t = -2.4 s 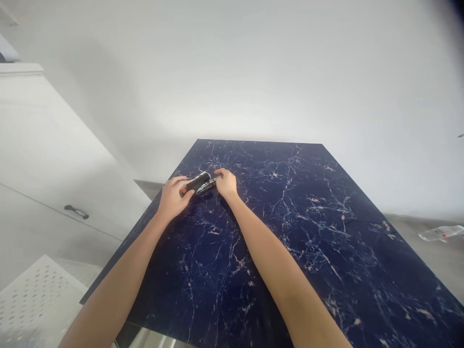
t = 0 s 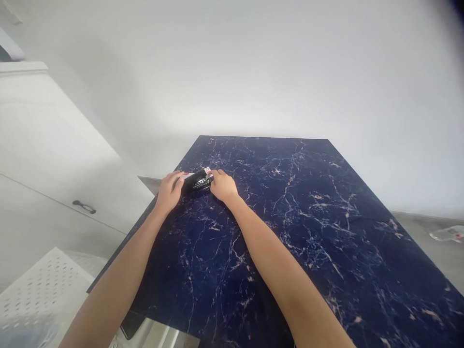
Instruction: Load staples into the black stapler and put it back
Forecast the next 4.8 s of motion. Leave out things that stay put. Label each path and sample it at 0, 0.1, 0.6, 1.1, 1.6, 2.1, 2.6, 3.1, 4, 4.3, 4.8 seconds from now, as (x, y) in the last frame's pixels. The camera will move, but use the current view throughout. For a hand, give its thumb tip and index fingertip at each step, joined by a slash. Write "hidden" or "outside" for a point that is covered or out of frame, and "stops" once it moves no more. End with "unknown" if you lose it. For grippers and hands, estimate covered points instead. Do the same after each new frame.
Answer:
small white box with a black picture: (207, 170) (207, 170) (209, 171) (208, 170) (209, 172) (211, 174) (219, 175) (221, 174) (211, 188) stops
left hand: (183, 179)/(187, 174) (180, 177)/(188, 174) (185, 179)/(190, 182) (190, 183)/(197, 181) (185, 178)/(192, 179) (187, 183)/(194, 181) (187, 186)/(188, 181) (184, 185)/(183, 189) (199, 192)/(200, 173) (201, 192)/(199, 172) (185, 180)/(187, 171)
right hand: (215, 181)/(210, 173) (215, 182)/(209, 174) (211, 183)/(208, 178) (215, 182)/(208, 172) (216, 181)/(210, 171) (215, 177)/(214, 174) (220, 177)/(224, 168) (215, 175)/(224, 173) (207, 179)/(209, 179) (212, 177)/(208, 177) (223, 174)/(218, 176)

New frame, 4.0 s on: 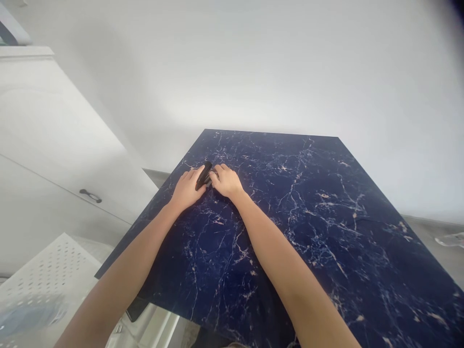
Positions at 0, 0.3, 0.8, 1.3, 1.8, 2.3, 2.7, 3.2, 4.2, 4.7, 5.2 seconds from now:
left hand: (203, 185)/(204, 166) (205, 186)/(204, 165) (190, 173)/(191, 164) (227, 199)/(232, 197) (243, 215)/(244, 215) (241, 214)/(245, 215) (242, 218)/(243, 218) (257, 224)/(254, 222) (263, 227)/(256, 226) (233, 185)/(231, 188) unknown
right hand: (212, 172)/(213, 173) (217, 171)/(213, 170) (228, 168)/(223, 170) (250, 214)/(245, 216) (246, 214)/(246, 219) (245, 214)/(246, 218) (244, 215)/(247, 218) (259, 220)/(261, 224) (262, 224)/(264, 227) stops

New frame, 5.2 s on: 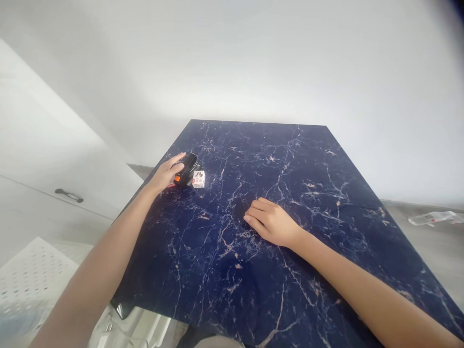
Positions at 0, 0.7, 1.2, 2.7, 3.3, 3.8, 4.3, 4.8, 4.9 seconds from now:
black stapler with orange button: (188, 171) (193, 171) (236, 207) (234, 202) stops
small white box with a black picture: (199, 179) (206, 183) (246, 225) (270, 191) stops
silver strip of staples: hidden hidden hidden (248, 227) (248, 227) (252, 219) (255, 210) (264, 198) (262, 199)
right hand: (247, 218)/(249, 223) (247, 218)/(248, 223) (248, 225)/(244, 215) (253, 210)/(249, 195) (267, 199)/(269, 212) (246, 229)/(246, 229) (262, 212)/(255, 205) (261, 199)/(256, 192) (261, 199)/(256, 193)

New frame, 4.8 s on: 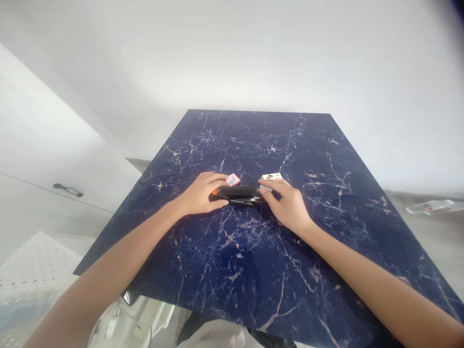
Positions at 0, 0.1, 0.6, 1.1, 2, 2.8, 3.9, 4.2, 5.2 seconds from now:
silver strip of staples: (265, 189) (263, 189) (264, 189) (262, 190) (259, 198) (258, 199) (259, 199) (258, 199) (254, 197)
right hand: (262, 190)/(257, 183) (262, 190)/(256, 184) (264, 188)/(260, 187) (263, 190)/(261, 188) (258, 199)/(256, 196) (258, 200)/(256, 201) (277, 188)/(270, 203) (279, 184)/(271, 202) (274, 187)/(267, 202)

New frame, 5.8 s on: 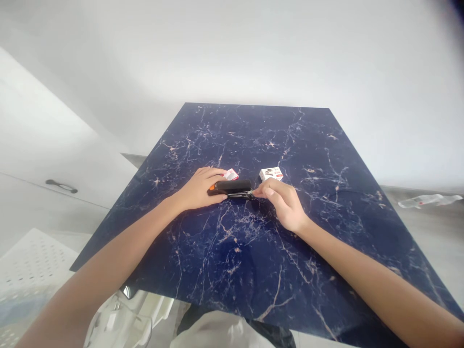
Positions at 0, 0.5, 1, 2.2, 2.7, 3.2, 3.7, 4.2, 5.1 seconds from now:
black stapler with orange button: (230, 189) (230, 188) (231, 188) (250, 203) (250, 203) (250, 203) (250, 203) (250, 203) (255, 203)
small white box with a black picture: (271, 174) (271, 174) (271, 174) (268, 176) (264, 178) (257, 180) (256, 179) (255, 180) (262, 182)
red and white staple box: (231, 175) (231, 175) (231, 175) (231, 175) (231, 175) (231, 175) (234, 181) (238, 211) (244, 214)
red and white staple box: hidden hidden hidden (208, 173) (225, 203) (237, 212) (237, 214) hidden hidden
left hand: (225, 196)/(230, 182) (225, 196)/(230, 182) (225, 196)/(230, 181) (229, 201)/(233, 196) (224, 214)/(225, 195) (239, 217)/(232, 205) (230, 192)/(232, 185) (233, 227)/(241, 199) (241, 230)/(240, 213)
right hand: (265, 188)/(258, 196) (263, 193)/(260, 201) (262, 197)/(255, 181) (266, 182)/(266, 170) (266, 184)/(263, 173) (261, 191)/(254, 176) (261, 191)/(252, 177) (261, 191)/(252, 176) (261, 191)/(259, 180)

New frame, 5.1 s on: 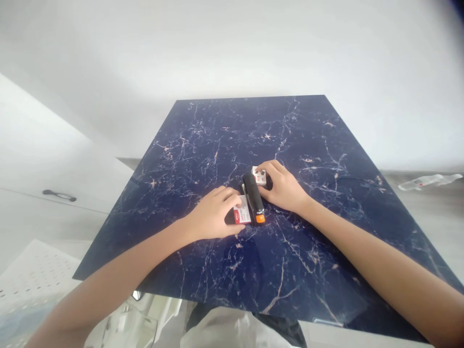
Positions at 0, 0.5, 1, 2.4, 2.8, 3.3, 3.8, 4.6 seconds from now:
small white box with a black picture: (260, 176) (261, 181) (270, 203) (279, 187) (279, 186) (280, 193) (254, 231) (233, 188)
left hand: (242, 226)/(240, 209) (250, 226)/(249, 198) (243, 225)/(247, 200) (237, 225)/(243, 212) (241, 226)/(241, 212) (244, 223)/(248, 205) (249, 232)/(246, 205) (228, 199)/(233, 187)
right hand: (259, 185)/(256, 174) (257, 186)/(255, 171) (272, 211)/(262, 198) (275, 196)/(281, 180) (275, 194)/(279, 179) (271, 206)/(279, 186) (261, 252)/(260, 240) (265, 211)/(261, 199)

